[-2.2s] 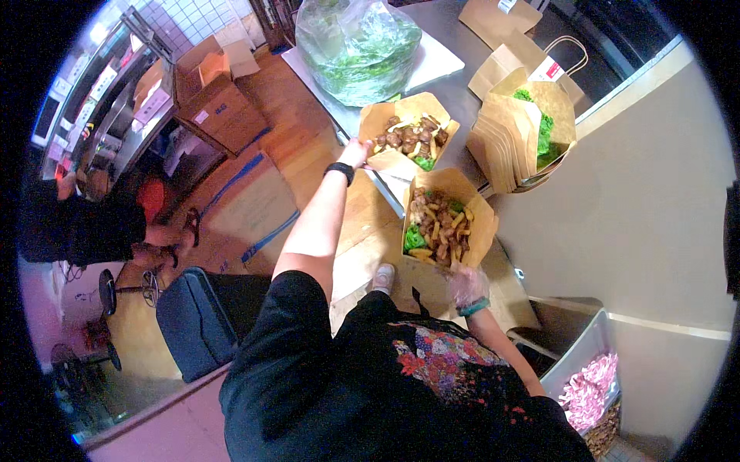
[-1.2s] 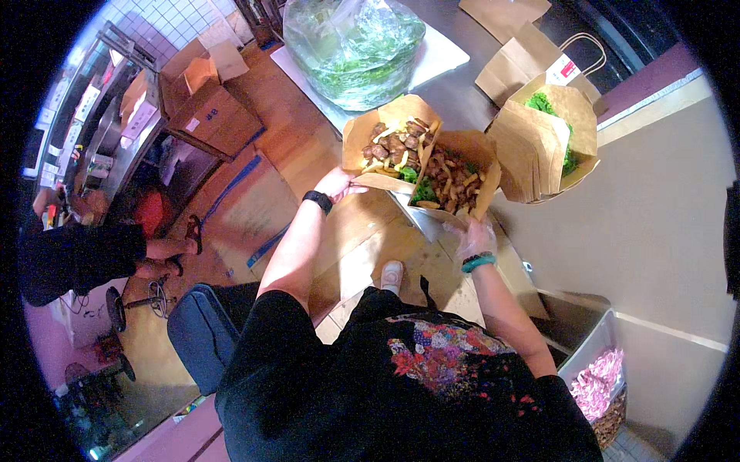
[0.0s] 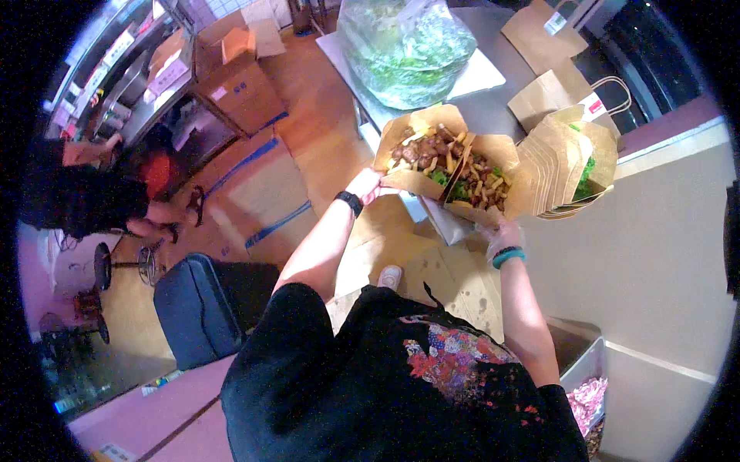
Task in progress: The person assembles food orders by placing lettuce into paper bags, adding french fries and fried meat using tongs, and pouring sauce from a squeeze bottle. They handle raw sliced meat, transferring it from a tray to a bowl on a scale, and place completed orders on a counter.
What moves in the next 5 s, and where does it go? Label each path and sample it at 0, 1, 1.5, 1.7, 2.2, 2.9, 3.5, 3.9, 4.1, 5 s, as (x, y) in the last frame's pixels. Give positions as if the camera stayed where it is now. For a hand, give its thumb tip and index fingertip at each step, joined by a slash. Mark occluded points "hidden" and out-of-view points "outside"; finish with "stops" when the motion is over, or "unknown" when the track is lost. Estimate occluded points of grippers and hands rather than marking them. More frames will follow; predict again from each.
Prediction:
kraft takeout box of fries and meat chunks: (425, 151) (431, 134) stops
stack of kraft boxes with lettuce: (567, 165) (567, 165) (572, 155) (566, 147) (556, 150) stops
left hand: (389, 168)/(398, 161) (392, 143)/(395, 142) (389, 140)/(393, 142) (392, 139)/(394, 142) (357, 154)/(368, 159) (490, 384)/(492, 379) outside outside outside outside
right hand: (492, 213)/(493, 210) (512, 213)/(506, 209) (545, 199)/(557, 209) (542, 192)/(553, 194) (532, 258)/(539, 254) (542, 365)/(547, 346) outside outside outside outside

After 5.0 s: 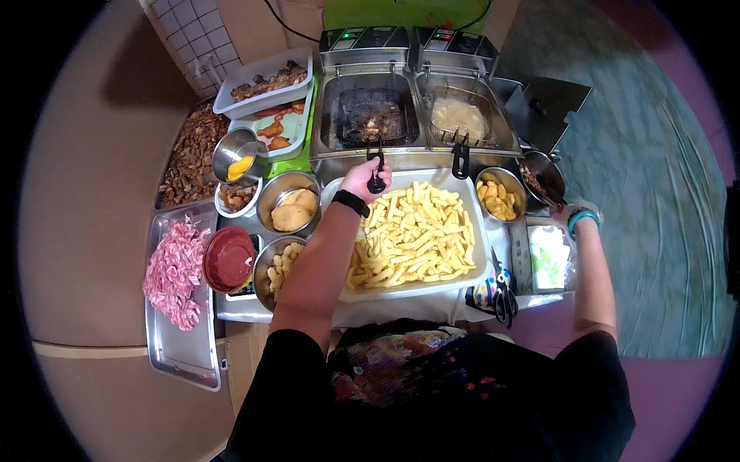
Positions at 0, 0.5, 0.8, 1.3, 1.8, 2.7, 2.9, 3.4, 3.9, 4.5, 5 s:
black-handled fryer basket of meat: (371, 119) (366, 110) (362, 114) (361, 113) (357, 125) (365, 113) (363, 113) (363, 112) (358, 114) stops
red-handled metal tongs: (546, 195) (574, 216) (579, 187) (395, 114) (420, 127) (415, 129) (407, 119) (394, 127) (406, 119) (403, 119) (408, 132)
left hand: (378, 155)/(387, 161) (381, 182)/(387, 180) (381, 189)/(387, 187) (384, 188)/(389, 185) (395, 179)/(396, 180) (398, 152)/(399, 155) (393, 156)/(394, 161) (390, 165)/(391, 166) (384, 187)/(389, 185) (382, 182)/(388, 181) (378, 167)/(386, 170)
right hand: (560, 215)/(571, 210) (600, 259)/(606, 256) (601, 263)/(605, 250) (437, 124)/(445, 122) (455, 131)/(462, 121) (453, 123)/(459, 119) (436, 123)/(442, 115) (423, 134)/(430, 126) (451, 114)/(453, 107) (443, 127)/(449, 119) (447, 130)/(456, 124)

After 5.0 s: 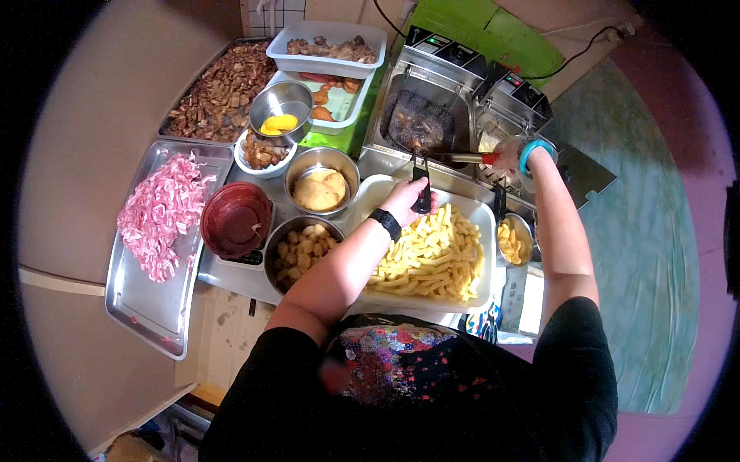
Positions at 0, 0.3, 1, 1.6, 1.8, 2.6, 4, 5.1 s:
red-handled metal tongs: (462, 157) (449, 138) (444, 151) (449, 151) (462, 140) (464, 145) (486, 160) (524, 206)
left hand: (426, 178)/(432, 185) (430, 179)/(434, 185) (420, 187)/(430, 195) (369, 247)/(383, 255) (357, 255)/(371, 264) (352, 259)/(361, 261) (368, 261)/(379, 271) (385, 265)/(392, 275)
right hand: (495, 168)/(502, 165) (466, 157)/(475, 154) (466, 164)/(474, 163) (474, 165)/(479, 159) (481, 156)/(488, 154) (485, 176)/(489, 169) (497, 211)/(502, 201) (526, 237)/(535, 224)

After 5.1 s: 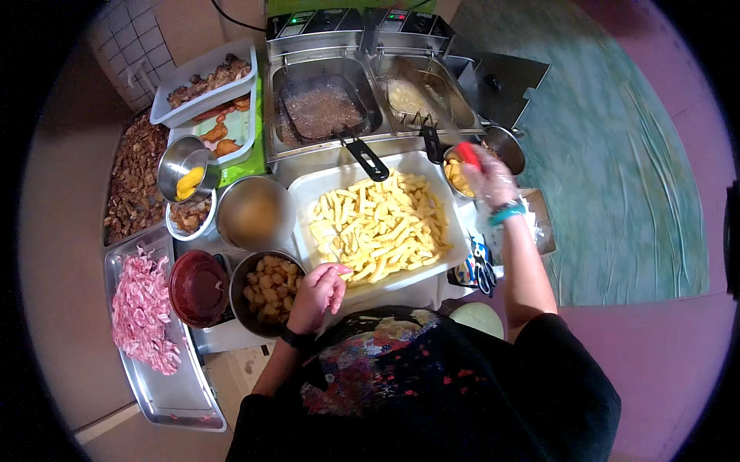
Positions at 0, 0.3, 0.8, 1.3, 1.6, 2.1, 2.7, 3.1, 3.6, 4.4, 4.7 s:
red-handled metal tongs: (453, 136) (546, 157) (506, 177) (506, 177) (506, 177) (506, 177) hidden hidden hidden hidden hidden
handful of french fries: hidden hidden hidden hidden (404, 209) (421, 180) (407, 101) (323, 111) hidden hidden hidden
left hand: (335, 270)/(348, 274) (334, 273)/(347, 277) (334, 277)/(348, 281) (327, 283)/(342, 284) (326, 281)/(339, 284) (308, 286)/(321, 285) (308, 289)/(322, 288) (280, 311)/(292, 304) (238, 313)/(219, 307) (257, 318)/(237, 299) (257, 315)/(239, 293)
right hand: (469, 168)/(474, 149) (551, 194)/(554, 188) (507, 167)/(514, 158) (391, 225)/(367, 208) (406, 221)/(389, 205) (416, 196)/(409, 180) (398, 106)/(397, 90) (319, 77)/(317, 43) (241, 201)/(209, 180) (212, 244)/(193, 226) (195, 263)/(173, 248)

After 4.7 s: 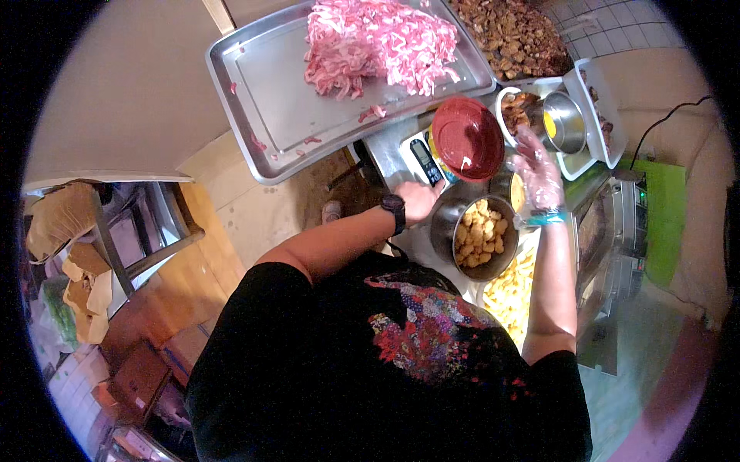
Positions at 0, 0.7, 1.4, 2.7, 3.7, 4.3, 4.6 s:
handful of raw sliced meat: (419, 54) (404, 47) outside (462, 149) stops
handful of raw sliced meat: hidden hidden hidden (428, 71) (428, 71) (428, 61) (452, 50)
left hand: (424, 200)/(443, 177) (342, 153)/(344, 129) (345, 151)/(347, 129) stops
right hand: (514, 159)/(523, 131) (388, 55)/(385, 23) outside (450, 91)/(449, 92) (444, 73)/(448, 63) (412, 62)/(412, 58) (463, 44)/(456, 38)

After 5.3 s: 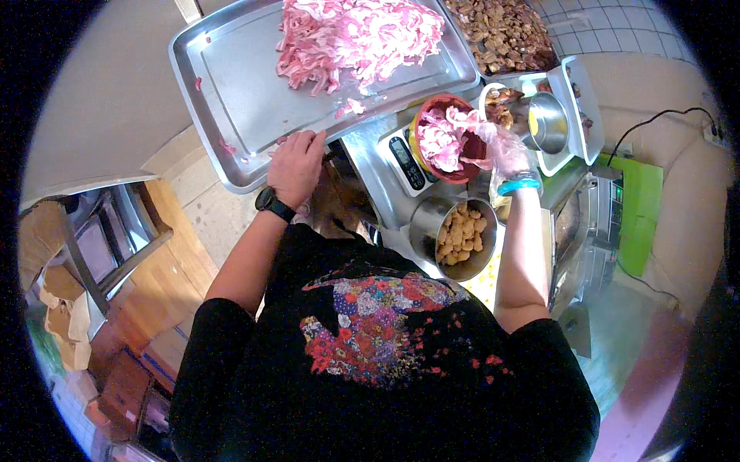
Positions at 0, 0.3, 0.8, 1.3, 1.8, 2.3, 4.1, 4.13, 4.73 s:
handful of raw sliced meat: (466, 127) (477, 133) (489, 144) (499, 147) (526, 160) (531, 170) (498, 139) (499, 139) (477, 99)
left hand: (319, 152)/(323, 135) (370, 140)/(370, 116) (472, 127)/(473, 125) (479, 134)/(477, 131) (458, 108)/(458, 106) (465, 108)/(464, 105) (496, 119)/(498, 117) (496, 117)/(498, 115) (460, 71)/(467, 74)
right hand: (481, 134)/(476, 128) (493, 127)/(480, 130) (507, 135)/(503, 126) (518, 137)/(511, 132) (550, 145)/(538, 142) (546, 154)/(538, 149) (520, 133)/(515, 126) (522, 133)/(516, 124) (525, 134)/(520, 131)

